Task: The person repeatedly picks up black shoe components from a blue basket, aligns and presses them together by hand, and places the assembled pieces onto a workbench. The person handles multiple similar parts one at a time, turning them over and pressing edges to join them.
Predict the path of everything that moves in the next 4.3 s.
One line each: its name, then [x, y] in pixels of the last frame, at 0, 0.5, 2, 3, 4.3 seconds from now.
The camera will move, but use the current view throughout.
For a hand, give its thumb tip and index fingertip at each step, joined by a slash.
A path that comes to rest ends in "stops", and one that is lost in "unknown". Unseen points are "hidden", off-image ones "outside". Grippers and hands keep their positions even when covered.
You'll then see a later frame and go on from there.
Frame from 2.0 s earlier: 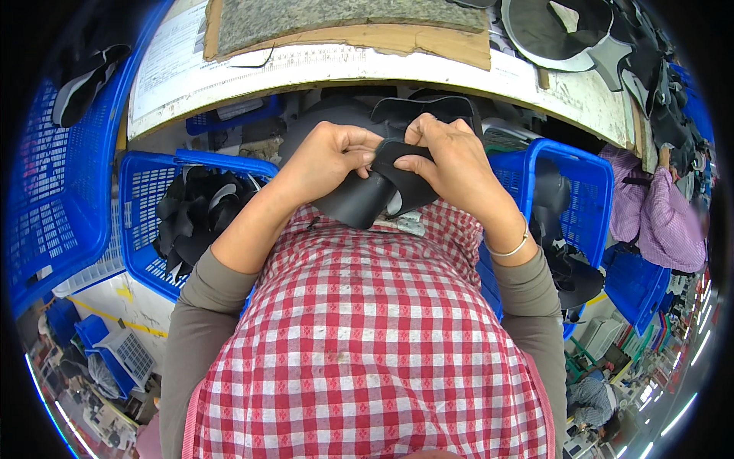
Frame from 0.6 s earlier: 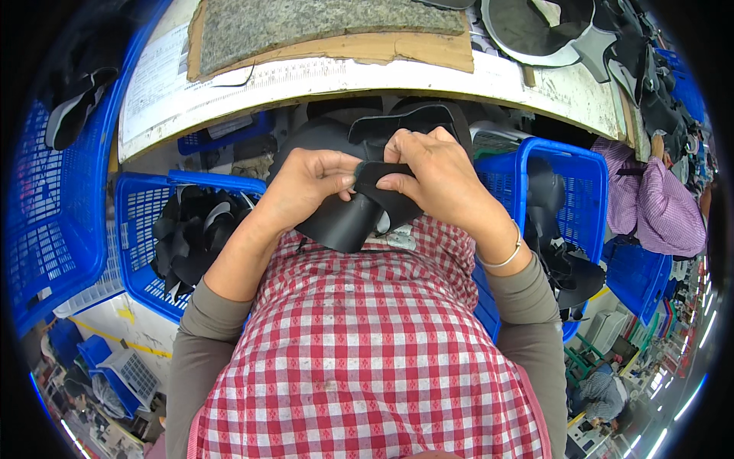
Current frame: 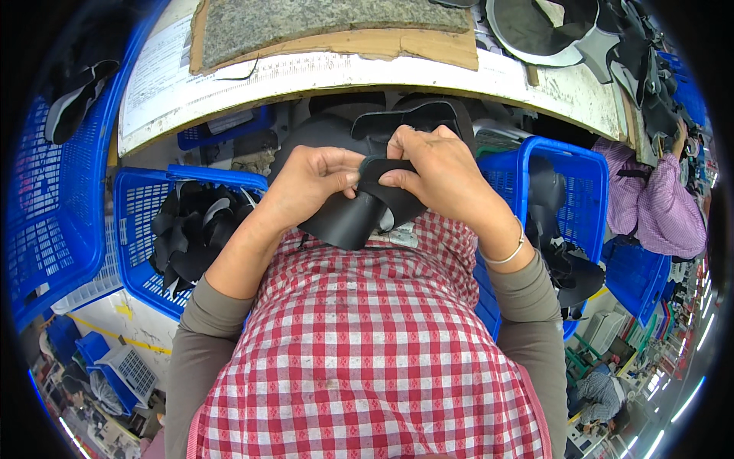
black shoe upper with grey lining: [367, 181] [368, 177] [373, 174] [372, 178] [137, 17]
left hand: [359, 177]/[370, 166] [362, 178]/[366, 170] [382, 181]/[395, 149] [386, 185]/[385, 176] [140, 88]/[142, 35]
right hand: [385, 180]/[400, 156] [414, 167]/[427, 139] [415, 168]/[433, 144] [411, 163]/[415, 164] unknown

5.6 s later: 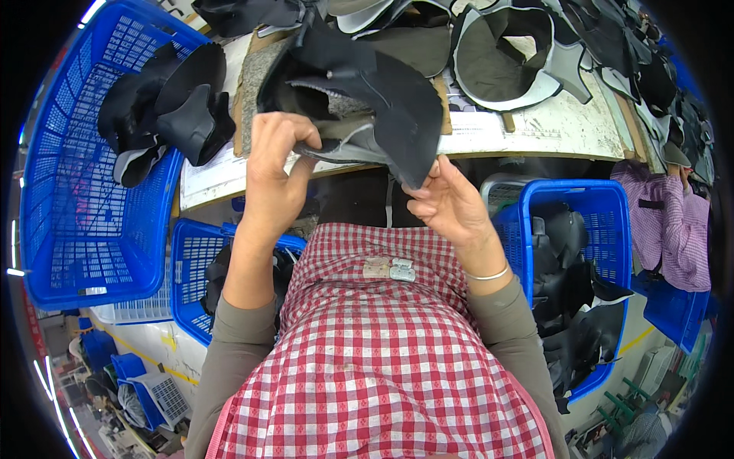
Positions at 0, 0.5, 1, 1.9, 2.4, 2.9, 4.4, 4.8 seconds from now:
black shoe upper with grey lining: [353, 103] [358, 99] [360, 110] [350, 92] [344, 77] [348, 86] [348, 95] [343, 115]
left hand: [305, 161]/[310, 146] [304, 168]/[310, 153] [312, 161]/[305, 146] [296, 108]/[282, 82] [356, 138]/[358, 113] [342, 99]/[328, 84] [266, 132]/[261, 69] [286, 168]/[281, 152]
right hand: [442, 161]/[414, 167] [448, 115]/[418, 80] [380, 129]/[378, 105] [372, 95]/[372, 87] [356, 74]/[360, 67] [349, 74]/[350, 68] [329, 109]/[337, 101] [346, 140]/[351, 126]

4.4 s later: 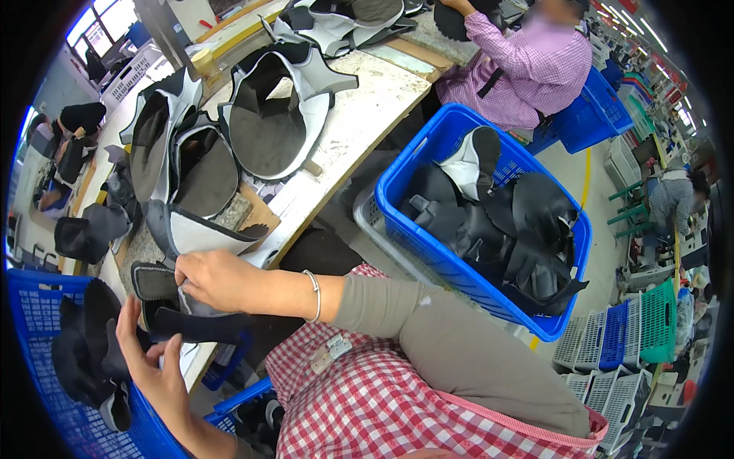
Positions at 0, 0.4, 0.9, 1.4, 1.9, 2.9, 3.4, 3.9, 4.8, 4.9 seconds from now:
black shoe upper with grey lining: [189, 270] [196, 289] [209, 316] [216, 319] [217, 320] [217, 316] [218, 316] [215, 316] [222, 328] [222, 327]
left hand: [166, 339]/[127, 303] [197, 351]/[183, 346] [219, 377]/[212, 371] [234, 377]/[228, 368] [232, 370]/[224, 366] [230, 371]/[225, 365] [230, 369]/[224, 364] [228, 371]/[222, 365] [244, 380]/[231, 366] [243, 380]/[230, 367]
right hand: [187, 289]/[186, 280] [214, 301]/[207, 291] [236, 316]/[217, 302] [252, 321]/[242, 313] [259, 317]/[249, 314] [251, 317]/[238, 308] [250, 306]/[245, 304] [238, 280]/[234, 277] [252, 332]/[239, 331] [254, 330]/[241, 329]

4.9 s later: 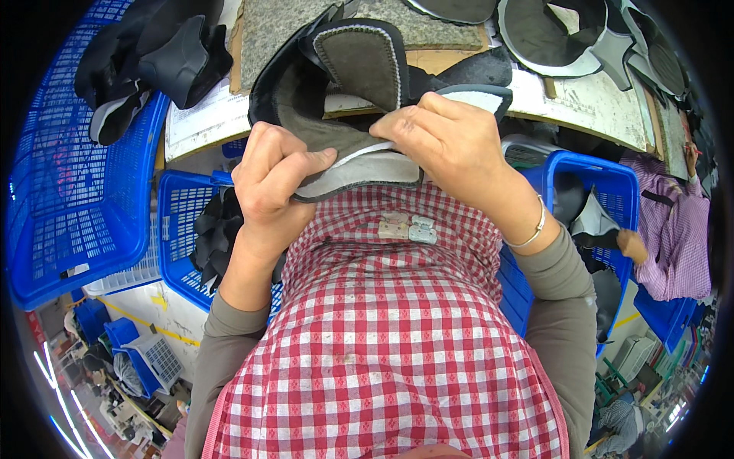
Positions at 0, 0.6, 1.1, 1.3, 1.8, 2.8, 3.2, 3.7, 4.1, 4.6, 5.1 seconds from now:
black shoe upper with grey lining: [365, 106] [366, 103] outside outside [413, 21] [428, 59] [400, 42] [412, 40] [400, 21] [385, 40] [362, 139]
left hand: [315, 178]/[328, 153] [319, 160]/[330, 144] unknown
right hand: [397, 142]/[388, 128] [392, 172]/[396, 149] [355, 5]/outside [469, 1]/[450, 6] [469, 42]/[453, 43] [465, 76]/[443, 64] [458, 93]/[449, 62] [481, 64]/[457, 50] [441, 30]/[431, 36] [418, 42]/[416, 42] [421, 175]/[427, 171]

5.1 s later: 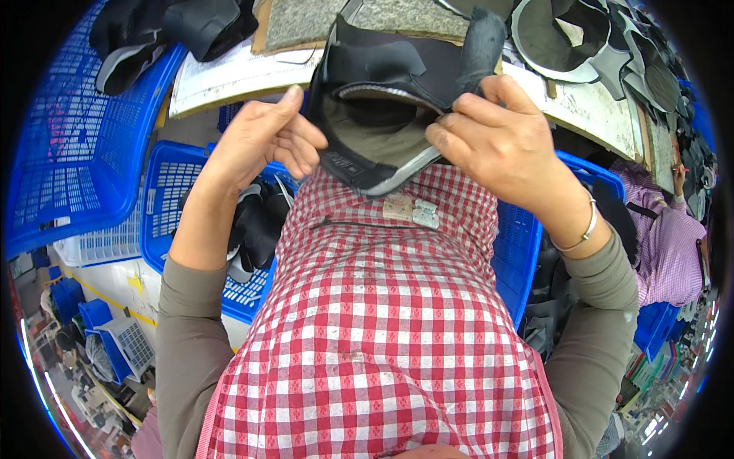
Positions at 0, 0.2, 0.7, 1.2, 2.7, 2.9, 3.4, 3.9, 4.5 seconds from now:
black shoe upper with grey lining: [396, 101] [395, 136] [412, 155] [416, 177] [417, 181] [404, 180] [411, 197] [412, 195] [411, 184]
left hand: [289, 94]/[312, 132] [314, 101]/[337, 153] [379, 167]/[388, 129] [393, 165]/[405, 144] [407, 174]/[410, 168] [397, 143]/[389, 144] [388, 161]/[399, 159] [389, 161]/[405, 162] [386, 159]/[378, 149]
right hand: [449, 143]/[456, 138] [451, 167]/[460, 164] [443, 187]/[451, 184] [428, 194]/[432, 189] [433, 170]/[441, 140] [398, 167]/[420, 152] [429, 203]/[424, 188] [415, 196]/[422, 185] [415, 176]/[420, 169]

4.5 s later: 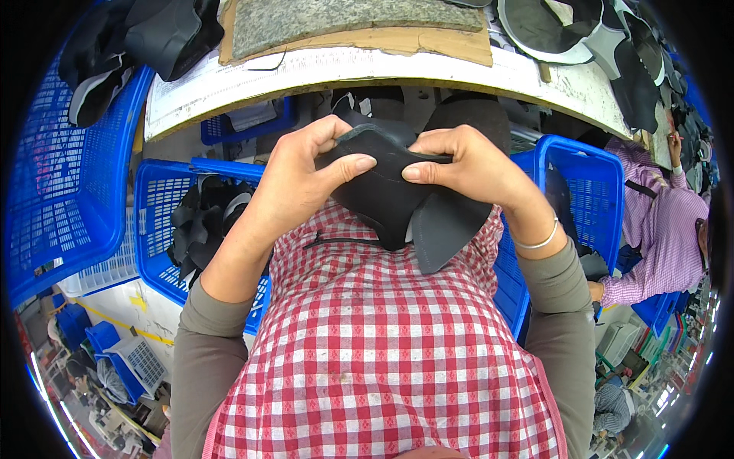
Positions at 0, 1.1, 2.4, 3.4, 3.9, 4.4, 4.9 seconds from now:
black shoe upper with grey lining: [399, 186] [397, 188] [380, 199] [406, 141] [379, 159] [367, 131] [370, 132]
left hand: [369, 163]/[361, 152] [360, 137]/[358, 134] [410, 166]/[409, 157] [367, 190]/[384, 162] [349, 118]/[345, 82] [383, 168]/[396, 140] [380, 155]/[382, 144]
right hand: [402, 177]/[407, 168] [391, 167]/[416, 165] [439, 181]/[413, 115] [457, 138]/[453, 121] [434, 161]/[450, 129] [451, 186]/[475, 157] [445, 174]/[468, 149]

